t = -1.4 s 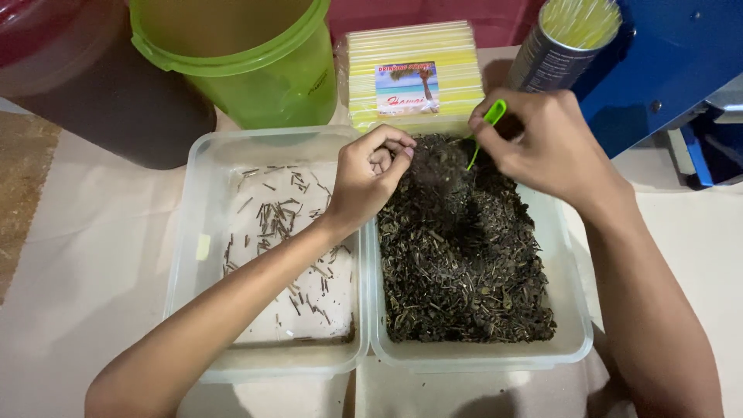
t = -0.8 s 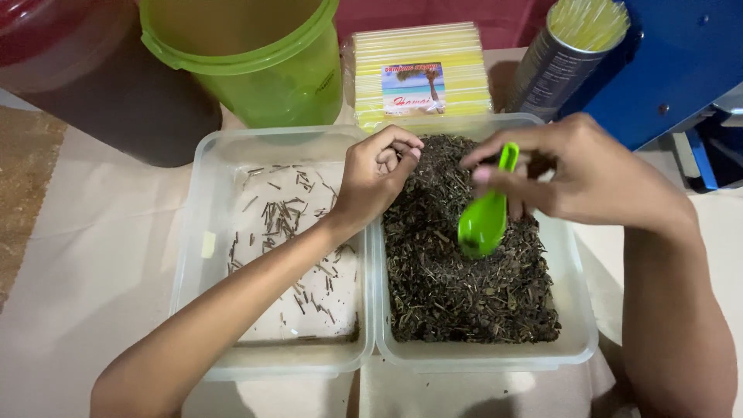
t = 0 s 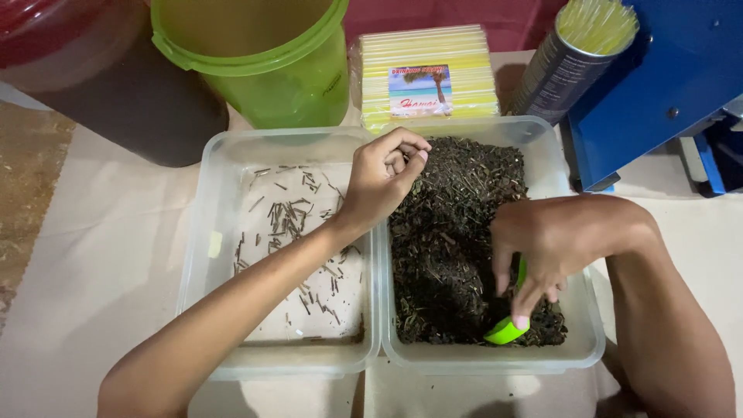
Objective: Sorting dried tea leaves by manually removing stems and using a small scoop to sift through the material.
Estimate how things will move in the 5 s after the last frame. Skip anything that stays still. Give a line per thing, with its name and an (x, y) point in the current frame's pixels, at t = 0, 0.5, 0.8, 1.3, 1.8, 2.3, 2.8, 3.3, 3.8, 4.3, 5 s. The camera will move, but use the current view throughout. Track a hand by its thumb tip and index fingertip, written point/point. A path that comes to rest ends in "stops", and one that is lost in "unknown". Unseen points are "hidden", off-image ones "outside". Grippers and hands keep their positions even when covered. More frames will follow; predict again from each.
small green plastic scoop: (514, 313) (498, 316) (475, 280) (469, 240) (474, 195) (485, 162) (505, 137) (537, 156) (513, 165) (514, 174) (554, 141)
right hand: (511, 331)/(501, 304) (500, 311)/(520, 305) (477, 279)/(484, 271) (475, 241)/(478, 238) (491, 193)/(491, 194) (499, 156)/(501, 156) (519, 151)/(514, 124) (538, 147)/(545, 123) (503, 150)/(512, 168) (495, 140)/(522, 149) (469, 192)/(472, 192)

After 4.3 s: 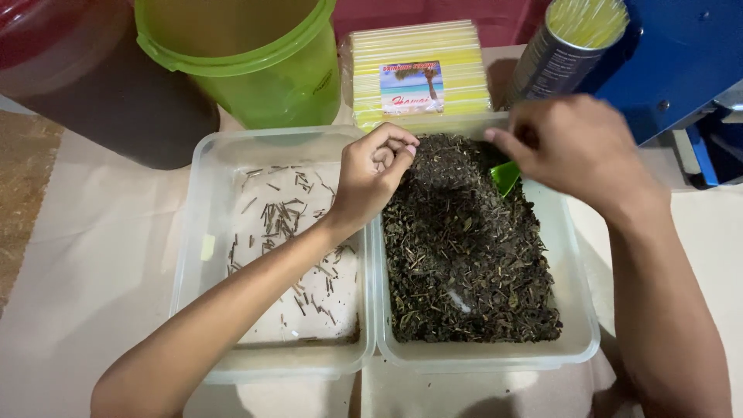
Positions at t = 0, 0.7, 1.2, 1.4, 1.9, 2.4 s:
small green plastic scoop: (509, 172) (548, 138) (548, 138) (548, 138) (548, 138) hidden
right hand: (490, 137)/(517, 145) (464, 191)/(467, 190) (463, 176)/(455, 181) (483, 168)/(449, 167) (495, 167)/(466, 159) (463, 157)/(456, 131)

